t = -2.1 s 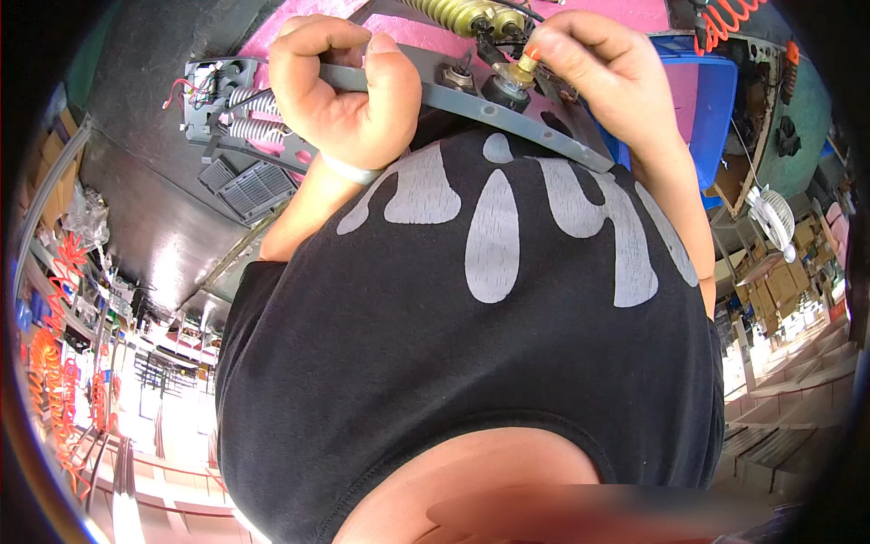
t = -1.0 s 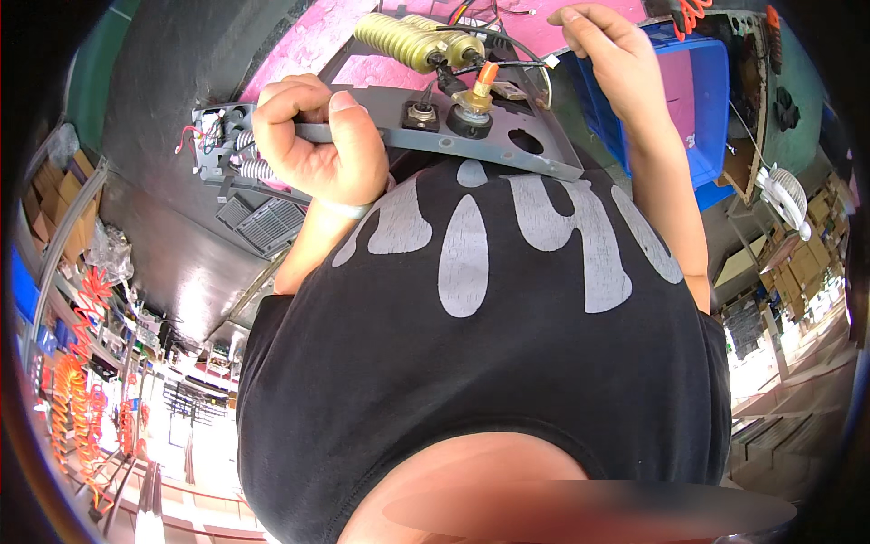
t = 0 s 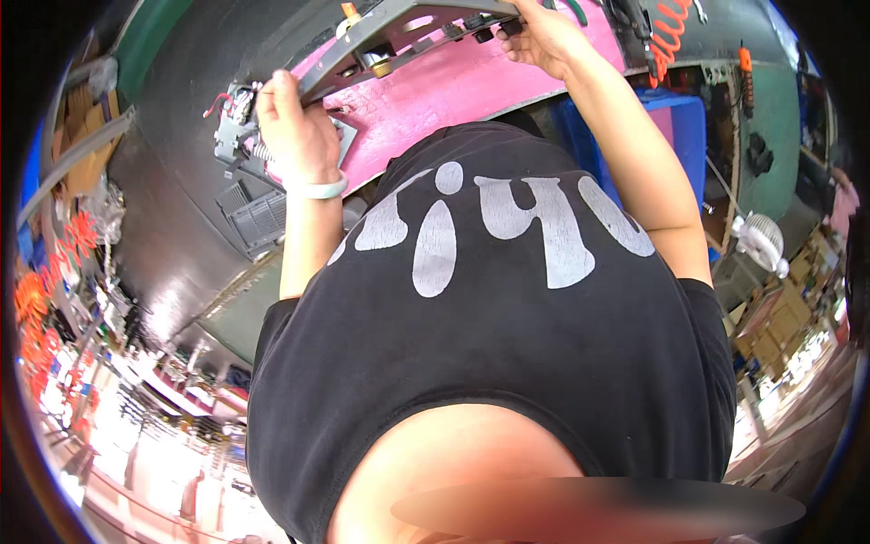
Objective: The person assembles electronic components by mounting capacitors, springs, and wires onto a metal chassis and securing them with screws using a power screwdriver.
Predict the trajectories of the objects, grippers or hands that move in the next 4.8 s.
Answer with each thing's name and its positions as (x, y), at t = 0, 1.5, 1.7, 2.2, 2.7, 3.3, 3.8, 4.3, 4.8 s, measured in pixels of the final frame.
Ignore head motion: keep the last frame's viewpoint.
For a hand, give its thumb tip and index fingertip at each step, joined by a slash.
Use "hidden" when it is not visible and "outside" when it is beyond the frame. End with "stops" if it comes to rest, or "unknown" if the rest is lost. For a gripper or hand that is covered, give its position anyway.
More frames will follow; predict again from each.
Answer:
grey control panel with red label and brass coils: (401, 34) (400, 44) (400, 42) (399, 30) (395, 52) (402, 62) (422, 45) (421, 52) (381, 68)
black knob with silver cap: hidden hidden outside hidden hidden hidden (408, 13) (404, 25) (355, 49)
black knob with silver cap: hidden (381, 1) outside outside outside (384, 6) (385, 4) (381, 16) (328, 54)
left hand: (290, 74)/(290, 74) (343, 130)/(350, 128) (337, 119)/(343, 114) (353, 74)/(351, 75) (395, 112)/(389, 107) (404, 122)/(409, 130) (378, 21)/(357, 14) (379, 4)/(375, 25) (325, 43)/(331, 62)
right hand: outside/(500, 20) outside/(444, 0) outside outside/(477, 1) outside (412, 10)/outside (538, 20)/outside (590, 7)/(606, 3) (625, 13)/outside

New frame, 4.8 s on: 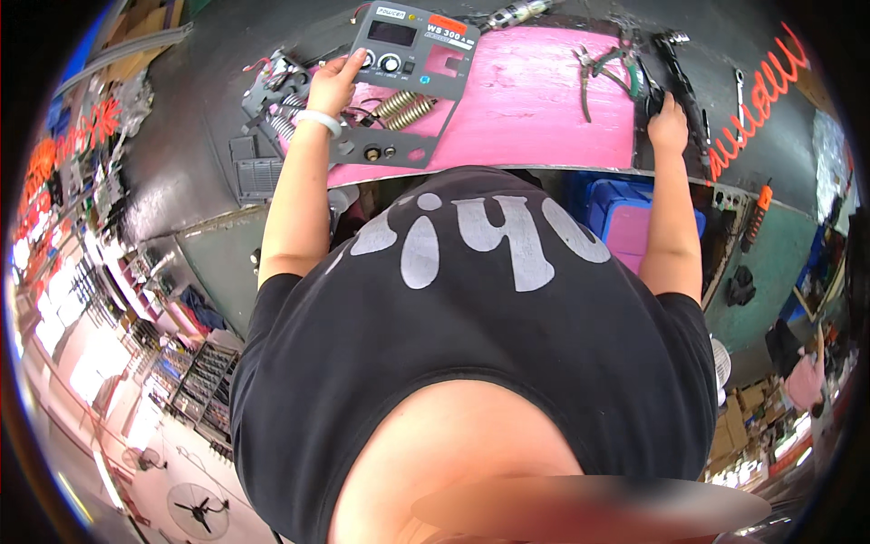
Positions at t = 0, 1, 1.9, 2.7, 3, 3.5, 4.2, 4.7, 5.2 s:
grey control panel with red label and brass coils: (405, 88) (419, 60) (422, 61) (425, 63) (425, 63) (425, 60) (422, 53) stops
black-handled scissors: (652, 92) (397, 63) (392, 60) (389, 59) (381, 64) (392, 65) (389, 62) (383, 68) (388, 74)
black knob with silver cap: (390, 63) (376, 49) (374, 51) hidden hidden hidden hidden hidden hidden
black knob with silver cap: (366, 58) hidden hidden (365, 63) (363, 62) (367, 59) (368, 53) (367, 54) (327, 43)
left hand: (366, 48)/(367, 65) (387, 50)/(378, 36) (388, 52)/(377, 44) (372, 65)/(365, 50) (375, 64)/(365, 56) (377, 61)/(367, 56) (377, 55)/(369, 47) (377, 56)/(365, 46) (336, 38)/(335, 39)
right hand: (662, 112)/(672, 94) (432, 71)/(426, 50) (427, 71)/(417, 41) (429, 73)/(420, 43) (421, 73)/(412, 52) (419, 77)/(418, 48) (421, 71)/(419, 43) (410, 80)/(414, 45) (417, 83)/(422, 58)

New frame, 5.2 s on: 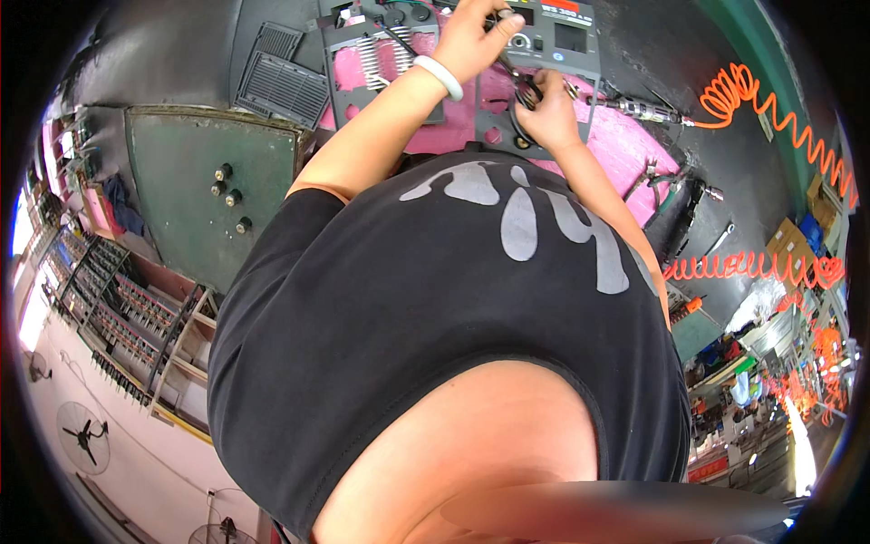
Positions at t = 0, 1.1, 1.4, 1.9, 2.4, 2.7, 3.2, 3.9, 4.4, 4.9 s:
grey control panel with silver coils: (378, 57) (378, 57) (378, 57) (382, 49) (391, 32) (479, 69) (461, 76) (464, 77) (461, 80) (462, 83)
black-handled scissors: (522, 83) (578, 114) (608, 119) (624, 115) (652, 153) (636, 132) (495, 68) (486, 69) (489, 73) (481, 76)
black knob with silver cap: (504, 15) (292, 6) stops
black knob with silver cap: hidden hidden hidden hidden hidden (469, 2) (451, 34) stops
black knob with silver cap: hidden hidden hidden hidden hidden outside (424, 28) hidden hidden hidden
left hand: (520, 21)/(513, 17) (305, 24)/(284, 19) (436, 104)/(431, 88) (460, 61)/(453, 40) (450, 40)/outside (436, 42)/(422, 28) (392, 72)/(382, 32) (451, 44)/(455, 26) stops
right hand: (525, 98)/(544, 80) (570, 117)/(586, 98) (597, 115)/(620, 112) (614, 111)/(634, 108) (644, 138)/(663, 140) (624, 120)/(647, 112) (505, 88)/(510, 58) (491, 88)/(499, 57) (489, 88)/(514, 60) (478, 83)/(503, 57)

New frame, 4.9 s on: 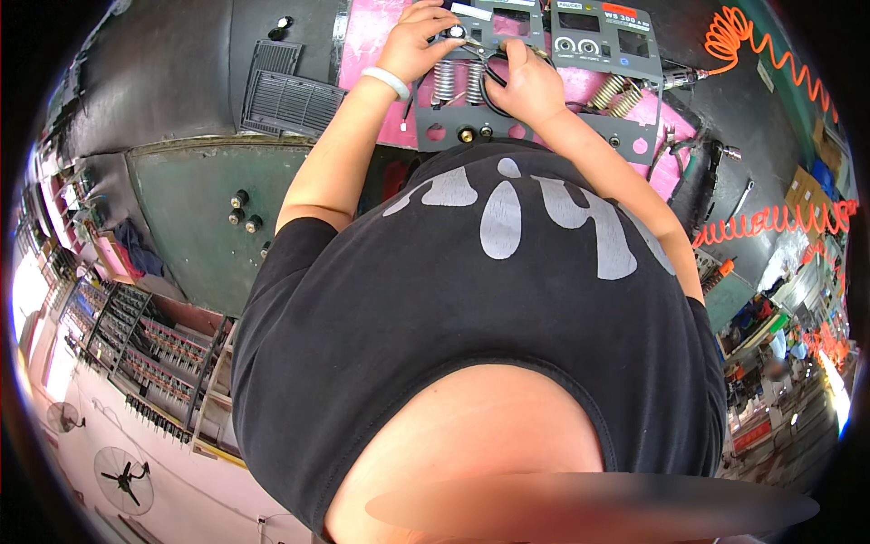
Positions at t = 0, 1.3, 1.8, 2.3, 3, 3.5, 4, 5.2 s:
grey control panel with silver coils: (476, 75) (473, 64) (474, 62) (473, 61) (473, 61) (473, 61) (471, 63) (450, 80)
black-handled scissors: (492, 65) (460, 60) (461, 57) (466, 49) (691, 120) (708, 140) (708, 140) hidden
pneumatic screwdriver with orange hose: (681, 78) (681, 78) (681, 78) (681, 78) (681, 78) (674, 77) (738, 107) (436, 20)
black knob with silver cap: (457, 31) hidden hidden hidden (297, 29) (297, 29) (297, 29) hidden
black knob with silver cap: hidden (423, 39) (427, 38) (391, 9) (305, 12) (305, 12) (305, 12) hidden
left hand: (461, 41)/(460, 22) (432, 47)/(429, 28) (438, 47)/(436, 27) (399, 18)/(387, 6) (359, 35)/(357, 35) (391, 42)/(397, 47) (390, 44)/(395, 47) (420, 20)/(438, 19)
right hand: (491, 73)/(511, 44) (478, 76)/(490, 50) (476, 79)/(498, 51) (477, 76)/(495, 46) (667, 99)/(689, 106) (654, 67)/(654, 80) (723, 87)/(732, 105) (425, 16)/outside

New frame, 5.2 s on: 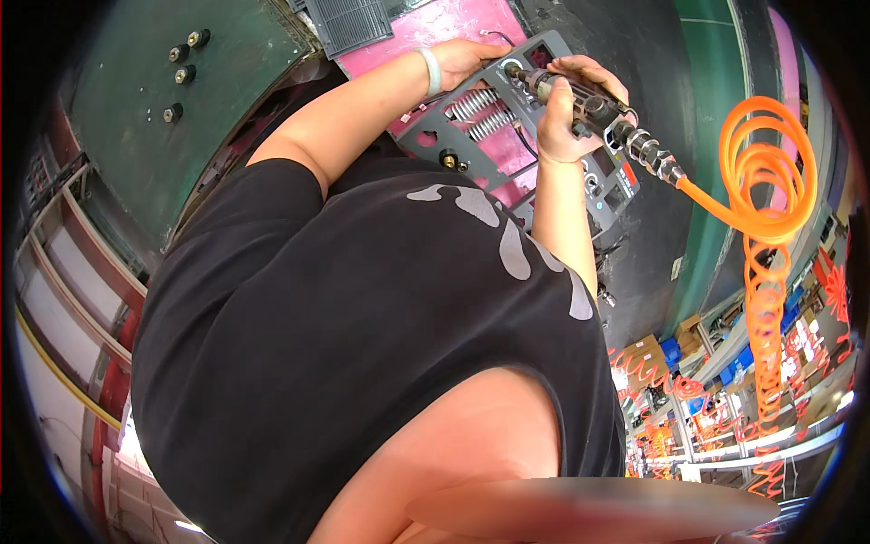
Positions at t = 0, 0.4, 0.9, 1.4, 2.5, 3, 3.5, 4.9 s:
pneumatic screwdriver with orange hose: (595, 112) (600, 104) (611, 139) (614, 140) (622, 136) (620, 130) (643, 133) (658, 251)
left hand: (511, 47)/(520, 59) (510, 47)/(520, 61) (517, 48)/(528, 63) (518, 53)/(525, 66) (528, 60)/(530, 69) (523, 71)/(527, 77) outside outside
right hand: (563, 77)/(599, 71) (562, 72)/(595, 64) (594, 112)/(626, 110) (587, 114)/(617, 112) (595, 106)/(628, 105) (591, 103)/(624, 101) (622, 104)/(654, 105) (624, 205)/(649, 211)

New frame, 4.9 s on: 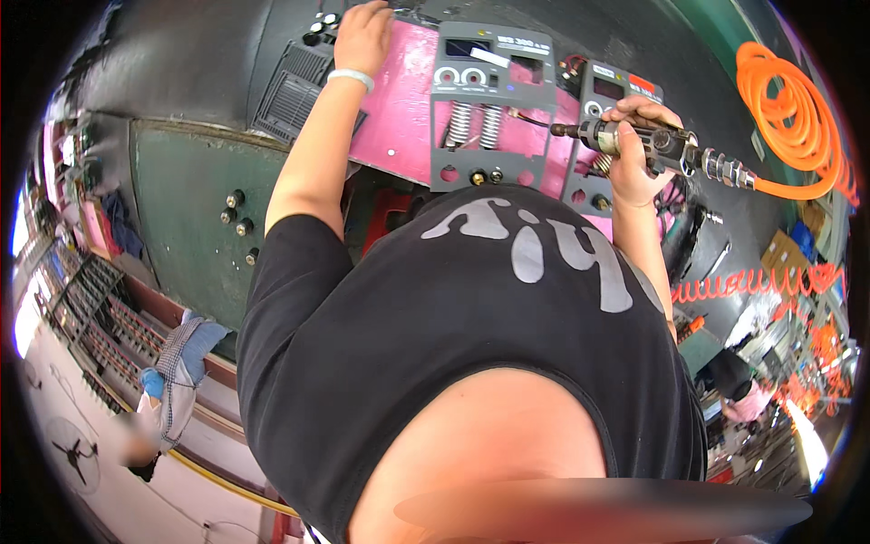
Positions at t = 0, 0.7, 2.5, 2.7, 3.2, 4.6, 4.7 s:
grey control panel with red label and brass coils: (608, 129) (612, 144) (610, 144) (612, 144) (636, 152) (657, 165) (654, 165)
pneumatic screwdriver with orange hose: (652, 144) (681, 134) (680, 117) (678, 116) (735, 189) (679, 194) (679, 194)
left hand: (398, 29)/(397, 6) (576, 89)/(579, 101) (586, 76)/(592, 90) (582, 73)/(597, 90) (614, 87)/(632, 110) (647, 81)/(672, 101) (644, 81)/(667, 101)
right hand: (624, 120)/(649, 107) (655, 107)/(678, 104) (653, 98)/(666, 92) (655, 98)/(669, 91) (732, 166)/(749, 162) (633, 195)/(641, 181) (629, 197)/(636, 184)

